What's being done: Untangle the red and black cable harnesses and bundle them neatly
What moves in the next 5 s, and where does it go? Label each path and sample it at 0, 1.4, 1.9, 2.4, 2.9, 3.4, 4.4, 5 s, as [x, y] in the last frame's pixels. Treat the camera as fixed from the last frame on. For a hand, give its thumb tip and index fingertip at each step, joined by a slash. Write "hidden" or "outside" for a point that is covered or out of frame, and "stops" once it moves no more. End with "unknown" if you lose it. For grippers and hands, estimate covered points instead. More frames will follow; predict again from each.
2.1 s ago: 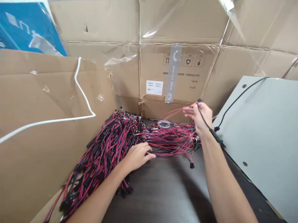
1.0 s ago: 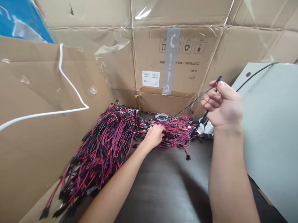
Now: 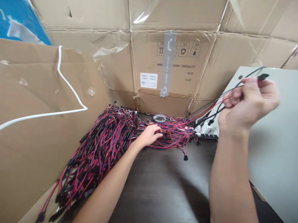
red and black cable harness: [228, 95] hidden [199, 105] [203, 104] [156, 124] [145, 137] [112, 127] [115, 128]
left hand: [161, 134]/[160, 136] [155, 134]/[156, 135] [157, 132]/[161, 130] [161, 144]/[160, 147] [164, 144]/[162, 142] [155, 137]/[153, 138] [118, 126]/[112, 127] [123, 126]/[116, 129]

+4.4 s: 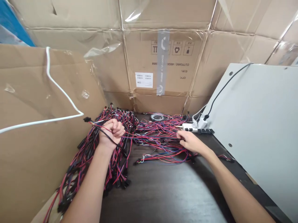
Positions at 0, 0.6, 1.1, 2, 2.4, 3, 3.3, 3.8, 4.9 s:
red and black cable harness: [112, 129] [115, 130] [124, 135] [146, 155] [141, 161] [140, 162] [144, 167] [155, 162] [172, 170]
left hand: [117, 128]/[111, 130] [123, 127]/[116, 131] [133, 127]/[126, 133] [155, 137]/[154, 135] [152, 135]/[154, 137] [151, 133]/[152, 136] [157, 136]/[159, 139] [168, 143]/[169, 141] [157, 136]/[157, 134]
right hand: [183, 141]/[181, 141] [181, 139]/[180, 140] [163, 144]/[163, 146] [170, 136]/[170, 137] [169, 139]/[172, 140] [171, 141]/[178, 141] [165, 143]/[167, 146] [170, 134]/[168, 136] [179, 128]/[179, 129]

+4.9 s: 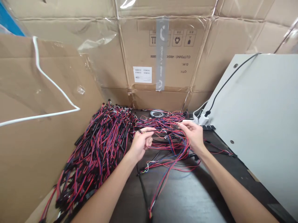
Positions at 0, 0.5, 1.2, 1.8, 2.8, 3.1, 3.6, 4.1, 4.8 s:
red and black cable harness: [170, 167] [164, 163] [156, 166] [161, 171] [162, 185] [195, 95] [157, 119] [172, 101] [179, 101]
red and black cable harness: [165, 164] [165, 164] [165, 164] [165, 164] [152, 169] [150, 151] [158, 148] [154, 149] [148, 150]
loose tangle of red and black harnesses: [164, 130] [164, 130] [164, 130] [164, 130] [164, 130] [164, 130] [164, 130] [166, 120] [163, 130]
left hand: [155, 133]/[156, 131] [147, 127]/[146, 126] [160, 135]/[155, 128] [120, 113]/[117, 114] [148, 158]/[150, 152] [147, 154]/[150, 157] [157, 158]/[141, 147] [169, 88]/[165, 88] [159, 152]/[155, 146]
right hand: [179, 124]/[179, 126] [177, 129]/[179, 130] [173, 132]/[173, 132] [181, 125]/[184, 131] [159, 186]/[153, 185] [190, 76]/[182, 80] [162, 116]/[161, 114] [168, 112]/[168, 98] [167, 89]/[169, 93]

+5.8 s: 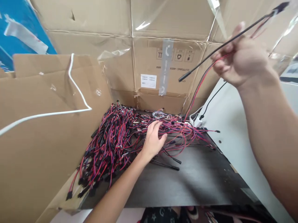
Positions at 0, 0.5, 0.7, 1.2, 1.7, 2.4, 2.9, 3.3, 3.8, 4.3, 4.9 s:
red and black cable harness: [221, 59] [202, 83] [199, 94] [223, 116] [215, 127] [198, 147] [220, 127] [243, 128] [178, 168] [178, 176] [172, 183]
red and black cable harness: hidden hidden hidden hidden hidden [139, 129] [145, 142] [154, 144] [162, 109] [159, 94] [155, 106]
left hand: [167, 136]/[165, 124] [176, 131]/[178, 128] [174, 133]/[176, 135] [166, 141]/[171, 140] [159, 133]/[161, 132] [136, 129]/[135, 127] [142, 141]/[145, 140] [151, 142]/[155, 144] [162, 104]/[163, 102] [154, 90]/[156, 87] [152, 106]/[152, 101]
right hand: [239, 26]/[231, 46] [202, 61]/[201, 80] [194, 77]/[195, 91] [213, 102]/[221, 113] [211, 122]/[217, 124] [206, 152]/[204, 151] [228, 118]/[222, 123] [262, 100]/[248, 111] [160, 170]/[162, 168] [165, 179]/[163, 179] [150, 193]/[155, 180]

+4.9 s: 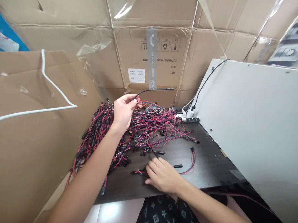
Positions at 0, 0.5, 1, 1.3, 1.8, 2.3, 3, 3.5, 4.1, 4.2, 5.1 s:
red and black cable harness: [142, 101] [135, 112] [129, 117] [129, 119] [127, 120] [129, 122] [128, 122] [131, 124] [134, 127] [137, 128] [144, 134]
left hand: [138, 101]/[137, 96] [135, 112]/[133, 108] [129, 118]/[128, 114] [128, 120]/[127, 117] [127, 122]/[127, 119] [128, 123]/[128, 120] [128, 123]/[128, 120] [131, 126]/[132, 123] [134, 128]/[135, 127] [135, 130]/[137, 129] [141, 134]/[142, 137]
right hand: [144, 184]/[149, 172] [148, 153]/[135, 143] [145, 145]/[142, 143] [153, 141]/[148, 140] [157, 149]/[149, 145] [150, 156]/[131, 149] [143, 148]/[143, 147] [148, 144]/[149, 143] [148, 134]/[149, 132] [146, 133]/[148, 131] [165, 141]/[163, 144]

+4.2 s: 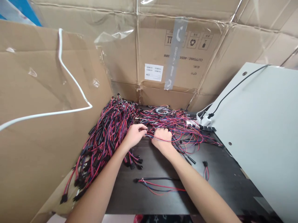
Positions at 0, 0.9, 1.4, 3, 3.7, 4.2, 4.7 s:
red and black cable harness: [148, 130] [155, 137] hidden hidden hidden hidden hidden
left hand: [147, 132]/[148, 131] [152, 136]/[151, 139] [163, 150]/[161, 133] [146, 146]/[151, 136] [155, 138]/[154, 137] [157, 140]/[156, 139] [158, 140]/[158, 140]
right hand: [157, 136]/[158, 133] [181, 149]/[177, 152] [169, 153]/[166, 136] [178, 181]/[175, 169] unknown

